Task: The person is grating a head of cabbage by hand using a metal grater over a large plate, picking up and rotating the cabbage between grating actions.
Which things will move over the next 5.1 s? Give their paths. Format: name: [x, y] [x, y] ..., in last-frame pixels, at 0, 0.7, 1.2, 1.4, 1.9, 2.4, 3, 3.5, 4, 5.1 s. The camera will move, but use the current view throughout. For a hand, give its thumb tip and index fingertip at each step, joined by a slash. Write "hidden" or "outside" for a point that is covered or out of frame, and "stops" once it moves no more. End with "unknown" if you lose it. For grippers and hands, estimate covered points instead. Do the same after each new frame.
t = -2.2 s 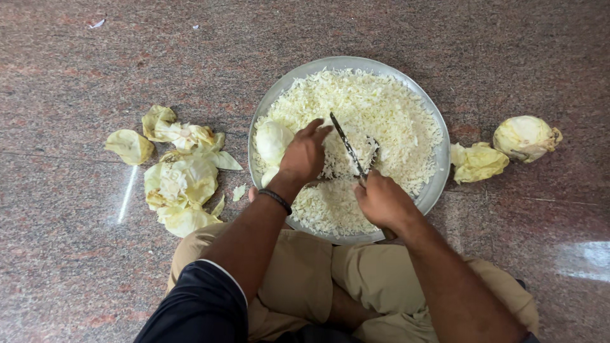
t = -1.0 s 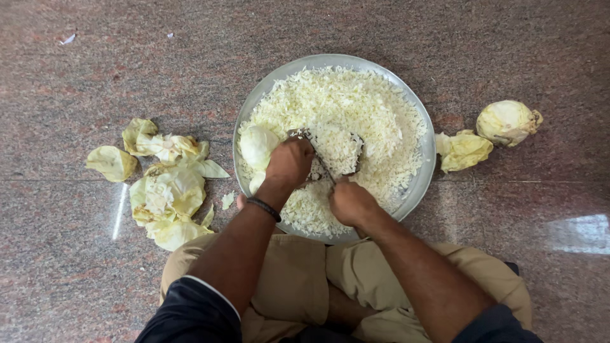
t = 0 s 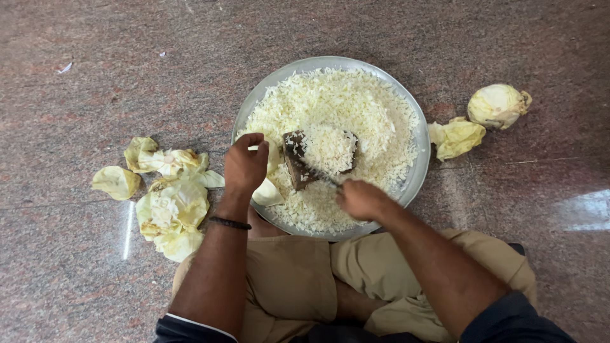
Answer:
knife with wooden handle: [329, 179] [342, 175] [333, 175] [363, 154] [366, 148] [345, 169] [337, 170] [323, 179] [329, 169] [327, 172]
pale cabbage wedge: [267, 192] [267, 192] [272, 183] [275, 183] [279, 158] [313, 149] [315, 151] [312, 150] [308, 149] [303, 151]
left hand: [267, 142]/[261, 137] [264, 163]/[258, 164] [282, 200]/[259, 185] [285, 200]/[262, 178] [291, 173]/[261, 153] [314, 159]/[293, 128] [310, 160]/[297, 139] [306, 160]/[294, 140] stops
right hand: [338, 198]/[347, 203] [350, 189]/[358, 201] [340, 192]/[350, 205] [358, 169]/[364, 183] [360, 162]/[365, 174] [348, 186]/[358, 187] [331, 183]/[336, 192] [318, 191]/[330, 189] [327, 183]/[335, 193] [327, 193]/[339, 200]

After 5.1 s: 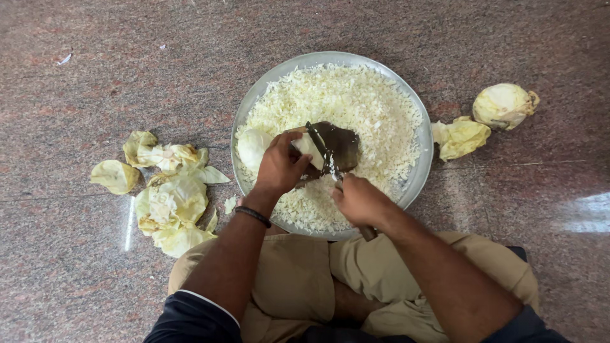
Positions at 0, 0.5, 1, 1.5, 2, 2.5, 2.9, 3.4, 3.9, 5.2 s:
knife with wooden handle: [333, 169] [324, 179] [333, 161] [329, 168] [320, 176] [337, 156] [326, 169] [322, 177] [317, 173] [381, 143]
pale cabbage wedge: [309, 148] [313, 148] [312, 148] [312, 147] [313, 146] [314, 147] [313, 147] [315, 148] [316, 147] [329, 152]
left hand: [309, 157]/[299, 136] [310, 157]/[300, 134] [309, 151]/[295, 130] [306, 151]/[295, 136] [303, 149]/[293, 135] [304, 148]/[296, 135] [305, 147]/[296, 140] [303, 150]/[296, 142] [304, 148]/[297, 142] [322, 167]/[321, 134]
right hand: [332, 191]/[343, 198] [322, 194]/[336, 186] [332, 184]/[346, 179] [326, 191]/[338, 198] [326, 193]/[333, 183] [337, 178]/[351, 172] [333, 193]/[346, 186] [327, 195]/[340, 188] [328, 195]/[331, 182] [381, 162]/[389, 177]

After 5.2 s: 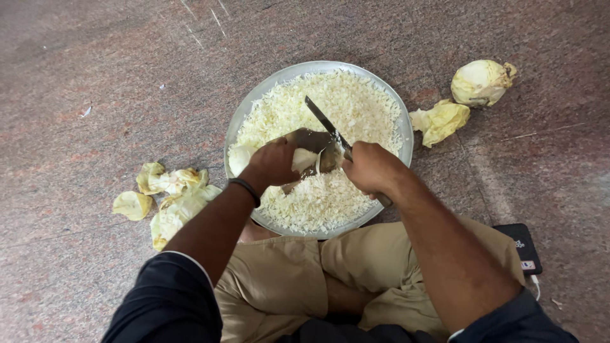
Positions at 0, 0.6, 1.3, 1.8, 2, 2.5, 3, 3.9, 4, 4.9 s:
knife with wooden handle: [342, 143] [323, 173] [317, 168] [314, 170] [319, 171] [321, 164] [315, 170] [319, 158] [314, 164] [309, 169]
left hand: [299, 175]/[294, 143] [305, 171]/[294, 137] [308, 169]/[289, 139] [304, 169]/[288, 142] [306, 170]/[287, 142] [307, 168]/[287, 136] [305, 170]/[284, 138] [303, 177]/[281, 139] [298, 177]/[278, 145] [295, 171]/[278, 147]
right hand: [345, 161]/[358, 174] [330, 199]/[342, 183] [320, 188]/[328, 177] [320, 192]/[331, 182] [326, 195]/[334, 201] [325, 185]/[336, 190] [324, 193]/[333, 200] [324, 180]/[338, 171] [321, 184]/[334, 179] [320, 192]/[330, 204]

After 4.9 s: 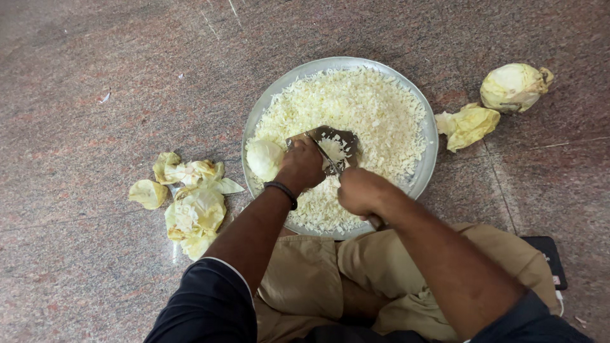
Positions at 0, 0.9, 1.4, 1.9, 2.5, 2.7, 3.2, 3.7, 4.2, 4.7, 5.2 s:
knife with wooden handle: [335, 169] [329, 169] [332, 171] [329, 167] [333, 162] [330, 166] [329, 172] [329, 172] [329, 167] [325, 170] [325, 163]
pale cabbage wedge: [323, 158] [320, 159] [322, 162] [321, 158] [313, 156] [315, 157] [314, 158] [316, 158] [315, 156] [312, 155] [304, 160]
left hand: [319, 170]/[304, 144] [321, 172]/[298, 140] [317, 169]/[300, 145] [324, 170]/[297, 138] [317, 172]/[300, 140] [315, 168]/[304, 151] [314, 171]/[306, 153] [316, 172]/[305, 155] [315, 171]/[300, 153] [314, 170]/[301, 152] [311, 174]/[291, 142]
right hand: [346, 193]/[356, 205] [337, 192]/[343, 192] [336, 191]/[347, 204] [335, 190]/[346, 196] [336, 182]/[350, 177] [337, 187]/[350, 190] [340, 191]/[347, 186] [341, 192]/[348, 196] [334, 184]/[347, 195] [335, 188]/[343, 177] [328, 182]/[342, 179]

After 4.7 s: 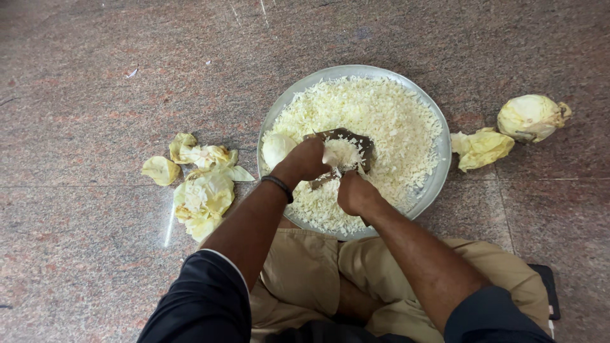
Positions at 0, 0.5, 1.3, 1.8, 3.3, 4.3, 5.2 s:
knife with wooden handle: [339, 172] [343, 165] [339, 179] [337, 174] [349, 161] [352, 176] [346, 178]
pale cabbage wedge: [330, 156] [322, 159] [323, 158] [325, 164] [323, 151] [316, 156] [317, 150]
left hand: [329, 171]/[319, 151] [328, 173]/[312, 140] [324, 170]/[312, 165] [322, 168]/[315, 167] [325, 173]/[312, 140] [335, 168]/[323, 159] [336, 169]/[323, 159]
right hand: [347, 191]/[355, 181] [344, 183]/[357, 182] [349, 200]/[356, 190] [342, 195]/[354, 198] [350, 181]/[365, 181] [363, 201]/[372, 185] [354, 201]/[364, 193]

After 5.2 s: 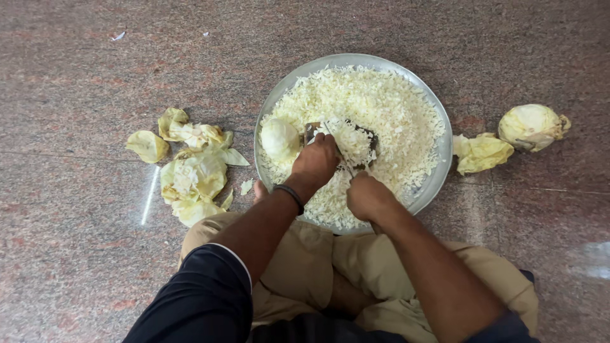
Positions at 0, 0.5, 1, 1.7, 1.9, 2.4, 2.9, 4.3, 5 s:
knife with wooden handle: [349, 168] [344, 165] [358, 156] [350, 168] [347, 164] [355, 160] [349, 165] [355, 159] [345, 170]
pale cabbage wedge: [322, 136] [321, 133] [338, 144] [333, 147] [336, 148] [336, 146] [334, 144] [334, 149] [334, 152]
left hand: [340, 157]/[327, 146] [334, 158]/[324, 145] [337, 159]/[328, 134] [341, 162]/[328, 146] [340, 158]/[328, 145] [340, 161]/[328, 129] [336, 153]/[329, 141] [334, 157]/[332, 152] [333, 154]/[331, 156]
right hand: [356, 191]/[365, 184] [350, 190]/[355, 190] [365, 181]/[377, 177] [357, 192]/[367, 187] [347, 181]/[355, 181] [357, 183]/[372, 178] [357, 190]/[365, 179] [357, 181]/[370, 184] [355, 195]/[365, 182]

